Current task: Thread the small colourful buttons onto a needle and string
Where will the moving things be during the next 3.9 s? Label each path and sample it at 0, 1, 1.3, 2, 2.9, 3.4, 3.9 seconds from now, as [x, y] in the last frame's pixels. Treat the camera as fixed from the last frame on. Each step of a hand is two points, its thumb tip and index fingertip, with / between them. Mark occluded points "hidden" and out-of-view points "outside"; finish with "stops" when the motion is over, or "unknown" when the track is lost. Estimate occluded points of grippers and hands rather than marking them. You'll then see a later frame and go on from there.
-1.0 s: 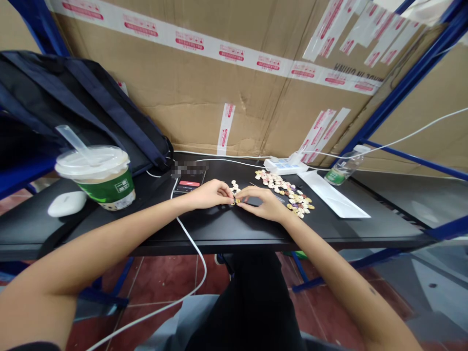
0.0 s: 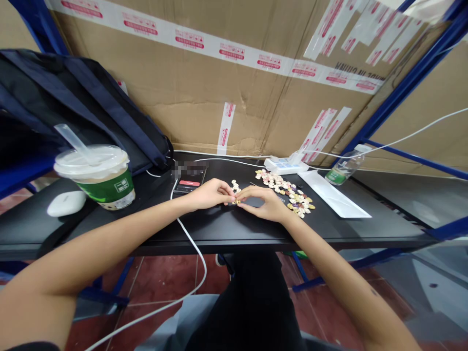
yellow button: [238, 202] [239, 197] [239, 193] [246, 189] hidden hidden hidden
left hand: [237, 202]/[237, 200] [241, 199]/[238, 198] [234, 193]/[235, 192] [227, 195]/[228, 196] [232, 198]/[233, 198] [234, 199]/[235, 198] [238, 199]/[237, 198]
right hand: [241, 206]/[236, 203] [242, 205]/[238, 196] [244, 198]/[240, 194] [249, 190]/[248, 191] [240, 203]/[235, 202] stops

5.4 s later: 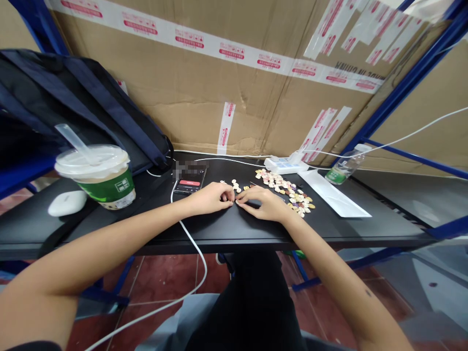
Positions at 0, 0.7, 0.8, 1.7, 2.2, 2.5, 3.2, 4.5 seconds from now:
left hand: [231, 204]/[233, 204] [237, 202]/[236, 195] [237, 202]/[235, 195] [225, 193]/[224, 196] [231, 201]/[228, 199] [232, 200]/[232, 199] [237, 200]/[236, 197] [231, 201]/[232, 199]
right hand: [242, 205]/[239, 208] [240, 207]/[236, 205] [240, 206]/[236, 206] [251, 199]/[250, 200] [241, 202]/[237, 200] [241, 203]/[236, 204] [241, 204]/[234, 201] [238, 204]/[235, 202]

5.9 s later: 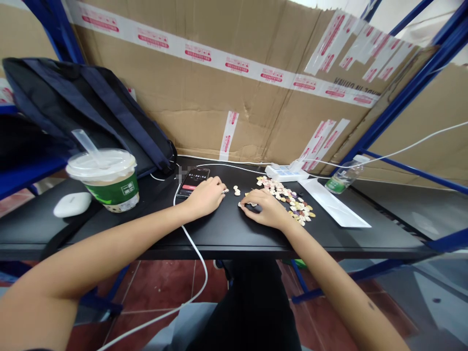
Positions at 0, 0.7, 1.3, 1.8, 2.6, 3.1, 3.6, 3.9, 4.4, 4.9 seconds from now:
left hand: [225, 194]/[227, 191] [231, 204]/[232, 204] [238, 208]/[236, 202] [238, 206]/[237, 201] [238, 205]/[236, 200] [239, 206]/[236, 200] [229, 194]/[232, 191] [229, 199]/[230, 200] [236, 209]/[237, 209] [236, 204]/[234, 204]
right hand: [245, 208]/[241, 209] [238, 211]/[236, 210] [241, 211]/[236, 208] [244, 208]/[238, 205] [243, 209]/[240, 206] [243, 210]/[239, 209] [244, 206]/[241, 207] [246, 201]/[241, 198] [241, 208]/[235, 208] [242, 209]/[236, 207]

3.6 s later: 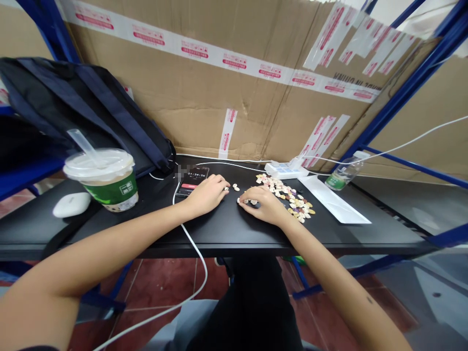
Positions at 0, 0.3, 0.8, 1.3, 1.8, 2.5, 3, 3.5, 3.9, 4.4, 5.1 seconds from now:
left hand: [228, 192]/[231, 190] [228, 197]/[229, 198] [235, 208]/[236, 207] [235, 203]/[233, 202] [235, 201]/[234, 200] [236, 199]/[236, 200] [233, 200]/[230, 198] [230, 200]/[230, 201] [228, 201]/[229, 200] [226, 196]/[228, 196] [236, 205]/[248, 198]
right hand: [243, 204]/[240, 205] [245, 199]/[240, 196] [240, 206]/[234, 207] [241, 207]/[235, 205] [242, 205]/[238, 203] [240, 205]/[235, 201] [245, 198]/[242, 197] [236, 187]/[233, 187] [237, 202]/[233, 200] [245, 195]/[238, 196] [263, 185]/[259, 185]

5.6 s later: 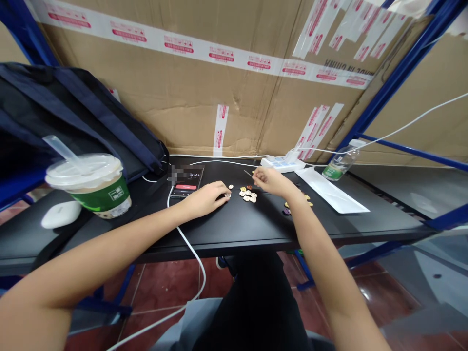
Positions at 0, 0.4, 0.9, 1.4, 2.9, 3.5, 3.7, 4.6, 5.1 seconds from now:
thin metal needle: [249, 173] [233, 191] [233, 193] [242, 185] [233, 196] [253, 192] [255, 195] [235, 199] [237, 195]
left hand: [230, 198]/[233, 197] [229, 197]/[228, 197] [227, 198]/[227, 199] [220, 192]/[223, 195] [225, 200]/[226, 200] [222, 194]/[228, 193] [227, 198]/[232, 203] [234, 204]/[231, 203] [227, 199]/[226, 200]
right hand: [254, 179]/[253, 181] [240, 191]/[238, 192] [240, 192]/[238, 195] [249, 187]/[249, 187] [240, 196]/[239, 196] [256, 193]/[257, 193] [257, 197]/[258, 197] [242, 199]/[241, 199] [242, 193]/[242, 195]

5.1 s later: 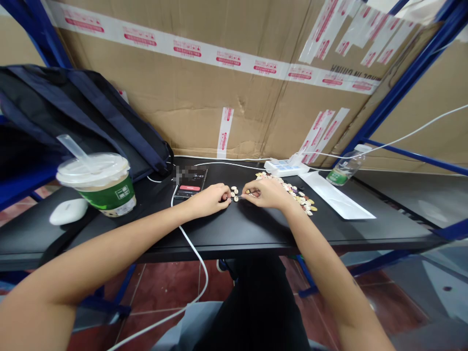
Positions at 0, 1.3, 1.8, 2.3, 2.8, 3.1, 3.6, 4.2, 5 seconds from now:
thin metal needle: [241, 197] [240, 204] [245, 199] [258, 193] [255, 198] [244, 202] [240, 203] [263, 196] [247, 204]
small white button: hidden hidden hidden [258, 197] [258, 197] [258, 197] [258, 197] [258, 197] [242, 206]
left hand: [231, 201]/[230, 201] [238, 209]/[235, 208] [231, 208]/[233, 206] [229, 206]/[232, 203] [236, 209]/[245, 209] [238, 210]/[237, 205] [235, 208]/[235, 209] [231, 205]/[232, 208] [239, 213]/[236, 208]
right hand: [246, 195]/[246, 197] [245, 203]/[245, 205] [250, 199]/[251, 200] [262, 193]/[263, 194] [258, 196]/[259, 196] [249, 201]/[249, 203] [245, 204]/[245, 206] [265, 195]/[268, 195] [251, 204]/[252, 205]

